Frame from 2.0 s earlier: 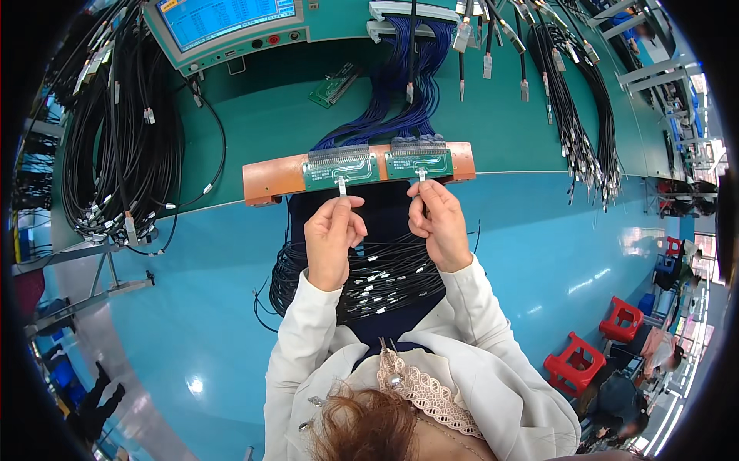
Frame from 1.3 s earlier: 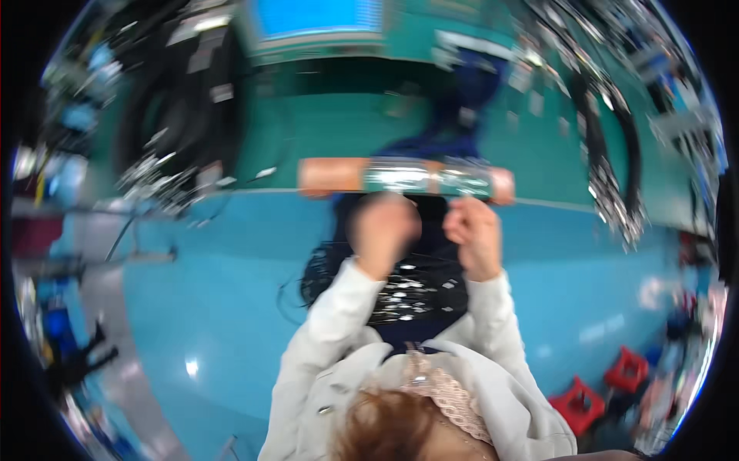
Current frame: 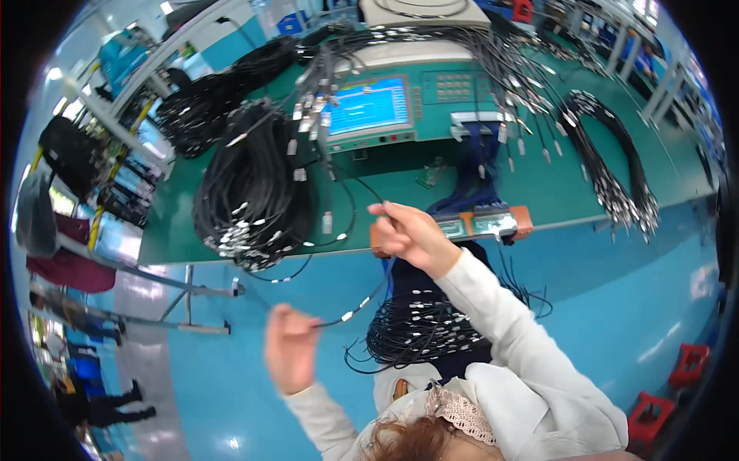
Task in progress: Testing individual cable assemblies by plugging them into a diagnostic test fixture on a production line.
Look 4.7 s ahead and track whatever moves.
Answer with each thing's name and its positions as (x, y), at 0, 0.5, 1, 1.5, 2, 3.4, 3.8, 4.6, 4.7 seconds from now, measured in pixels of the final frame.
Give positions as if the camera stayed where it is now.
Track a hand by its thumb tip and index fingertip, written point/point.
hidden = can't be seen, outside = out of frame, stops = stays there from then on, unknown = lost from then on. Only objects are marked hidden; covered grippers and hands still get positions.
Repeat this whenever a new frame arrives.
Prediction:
black cable with metal plugs: (473, 300) (473, 300) (466, 340) (464, 350) hidden hidden hidden hidden hidden
black cable with metal plugs: (375, 290) (457, 353) (458, 362) (470, 354) (492, 320) (473, 326) (470, 328) (485, 325) (478, 317)
left hand: (261, 311)/(271, 304) (156, 315)/(163, 306) (442, 296)/(447, 307) (243, 331)/(251, 333) (226, 310)/(236, 301) (445, 256)/(455, 259) (441, 255)/(452, 259) (448, 251)/(451, 257) (429, 261)/(424, 262)
right hand: (390, 206)/(375, 219) (640, 269)/(632, 264) (495, 274)/(498, 278) (602, 273)/(599, 277) (646, 243)/(640, 233) (499, 243)/(492, 249) (497, 244)/(490, 250) (498, 238)/(489, 245) (507, 239)/(502, 242)

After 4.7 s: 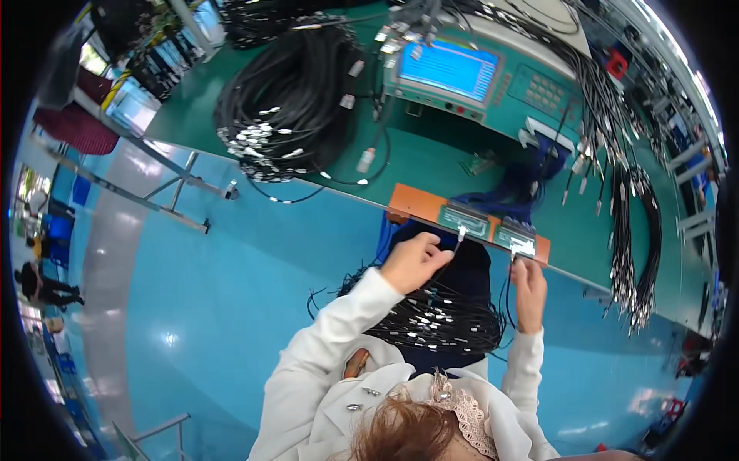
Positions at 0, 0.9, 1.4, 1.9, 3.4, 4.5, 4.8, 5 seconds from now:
black cable with metal plugs: (462, 323) (450, 265) (450, 265) (450, 265) hidden hidden hidden hidden
black cable with metal plugs: hidden (277, 97) (374, 249) (390, 346) (473, 337) (453, 333) (455, 328) (456, 326)
left hand: (443, 245)/(437, 243) (237, 70)/(239, 80) (257, 212)/(275, 205) (123, 197)/(127, 189) (218, 223)/(229, 220) (454, 257)/(461, 264) (454, 251)/(460, 257) (455, 246)/(461, 251)
right hand: (525, 262)/(518, 262) (426, 287)/(421, 293) (401, 152)/(368, 163) (564, 344)/(549, 347) (627, 346)/(624, 337) (510, 263)/(500, 266) (513, 260)/(503, 262) (515, 259)/(504, 261)

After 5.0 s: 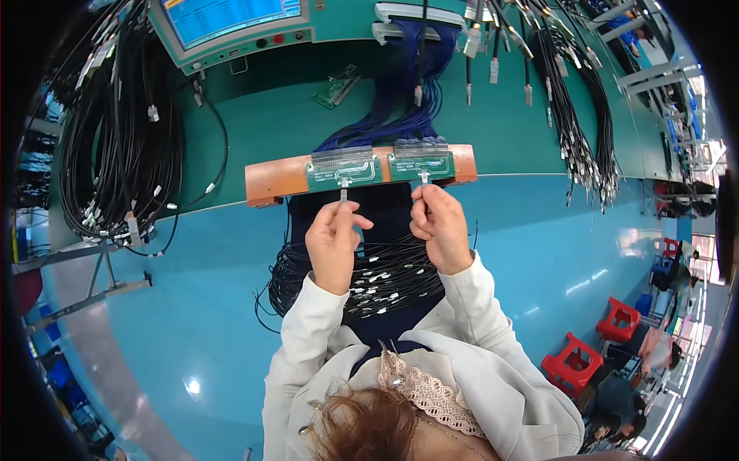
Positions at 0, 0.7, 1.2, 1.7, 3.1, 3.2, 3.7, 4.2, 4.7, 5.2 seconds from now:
black cable with metal plugs: (387, 302) (390, 291) (370, 276) (348, 269) (348, 269) (348, 269) (379, 314) (452, 342) hidden hidden
black cable with metal plugs: hidden hidden hidden (88, 259) (399, 374) (428, 396) (397, 364) (506, 343) (443, 313) (386, 363)
left hand: (346, 207)/(358, 206) (353, 199)/(363, 200) (293, 213)/(298, 215) (120, 215)/(126, 231) (73, 332)/(69, 318) (79, 334)/(76, 321) (351, 243)/(351, 244) (132, 326)/(143, 315) (144, 302)/(149, 291) (286, 253)/(300, 250)
right hand: (429, 188)/(417, 195) (429, 187)/(417, 195) (451, 196)/(444, 198) (386, 269)/(380, 268) (596, 246)/(593, 243) (601, 243)/(594, 240) (426, 214)/(425, 225) (620, 251)/(607, 254) (592, 228)/(582, 228) (448, 214)/(426, 223)

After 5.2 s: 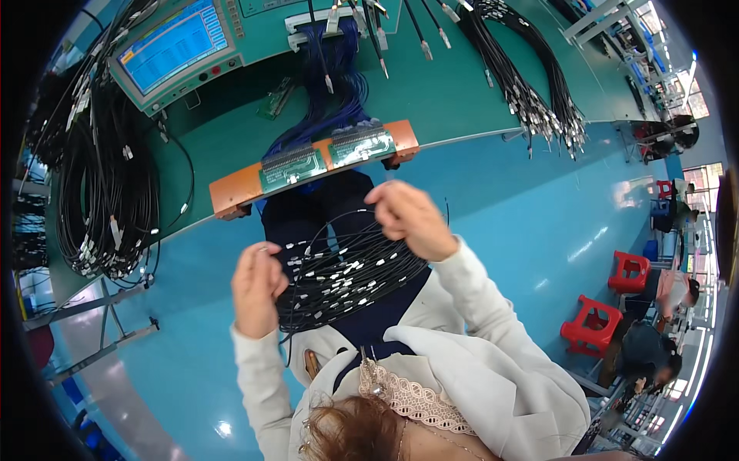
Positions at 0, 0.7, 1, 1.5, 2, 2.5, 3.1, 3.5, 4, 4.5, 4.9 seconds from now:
black cable with metal plugs: (335, 323) (329, 319) (328, 317) (331, 303) (332, 299) (343, 301) (316, 266) stops
black cable with metal plugs: hidden hidden hidden hidden hidden hidden (86, 255) (84, 252) (222, 305) (256, 266) (307, 333)
left hand: (255, 251)/(268, 247) (310, 214)/(326, 221) (309, 211)/(325, 217) (306, 201)/(321, 204) (301, 196)/(317, 199) (306, 192)/(321, 194) (82, 257)/(84, 262) (73, 270)/(78, 265) (102, 312)/(105, 308) (96, 296)/(100, 293) (114, 317)/(120, 319)
right hand: (398, 186)/(380, 200) (379, 172)/(365, 191) (380, 171)/(366, 191) (380, 168)/(364, 183) (378, 171)/(366, 184) (375, 165)/(365, 179) (363, 220)/(359, 224) (305, 246)/(300, 246) (199, 265)/(203, 286) (532, 144)/(512, 137) (535, 162)/(508, 158)

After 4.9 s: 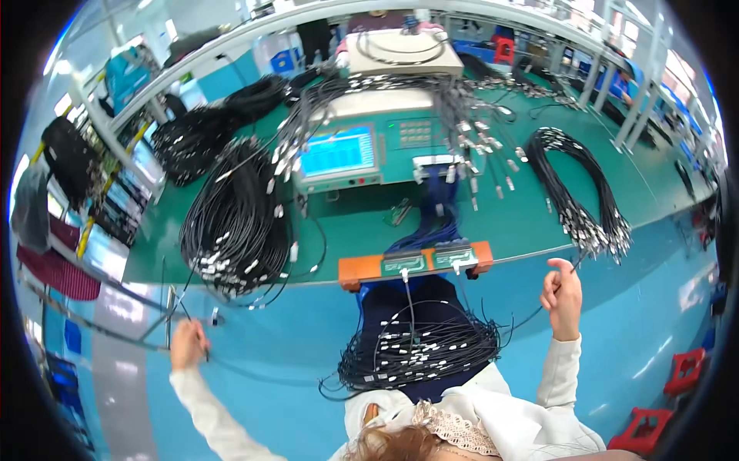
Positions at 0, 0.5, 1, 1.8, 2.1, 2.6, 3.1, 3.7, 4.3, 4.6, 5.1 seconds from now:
black cable with metal plugs: (412, 334) (412, 334) (412, 334) (434, 320) hidden hidden hidden hidden hidden hidden hidden
black cable with metal plugs: (387, 375) (405, 381) (418, 380) (455, 340) (428, 385) (432, 359) (431, 354) (434, 353) (432, 349) (439, 352) (399, 316)
left hand: (198, 318)/(203, 323) (249, 339)/(259, 334) (356, 319)/(361, 322) (213, 336)/(221, 333) (238, 353)/(242, 355) (405, 294)/(416, 298) (405, 289)/(414, 293) (405, 286)/(412, 289) (401, 282)/(407, 286) (399, 281)/(400, 284) (197, 284)/(199, 285)
right hand: (571, 263)/(552, 263) (575, 253)/(568, 238) (485, 280)/(481, 280) (626, 271)/(616, 278) (579, 283)/(577, 284) (458, 275)/(446, 286) (461, 268)/(450, 279) (460, 273)/(450, 280) (452, 271)/(443, 278) (460, 265)/(450, 276) (367, 343)/(363, 349)

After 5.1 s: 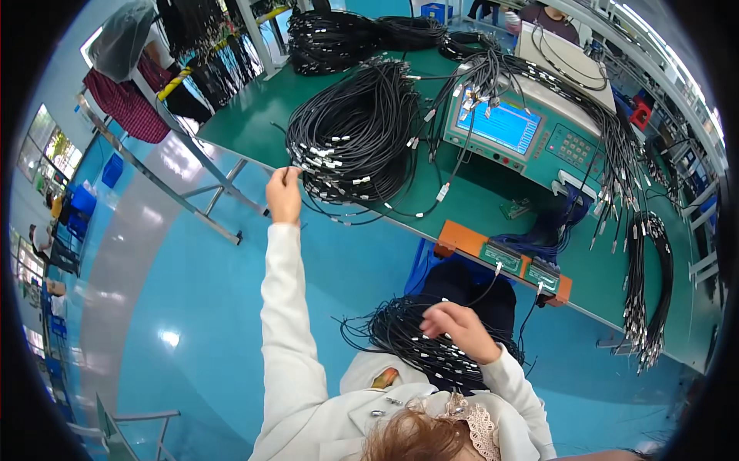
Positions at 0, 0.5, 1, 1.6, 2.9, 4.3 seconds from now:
black cable with metal plugs: (294, 164) (375, 354) (418, 361) (459, 372) (421, 349) (450, 361)
left hand: (295, 169)/(295, 171) (221, 276)/(241, 271) (187, 243)/(192, 239) (430, 281)/(429, 282) (499, 307)/(500, 288) (490, 295)/(496, 303)
right hand: (437, 315)/(426, 317) (464, 324)/(449, 331) (610, 348)/(601, 337) (571, 322)/(564, 321) (476, 341)/(471, 336) (540, 304)/(528, 308)

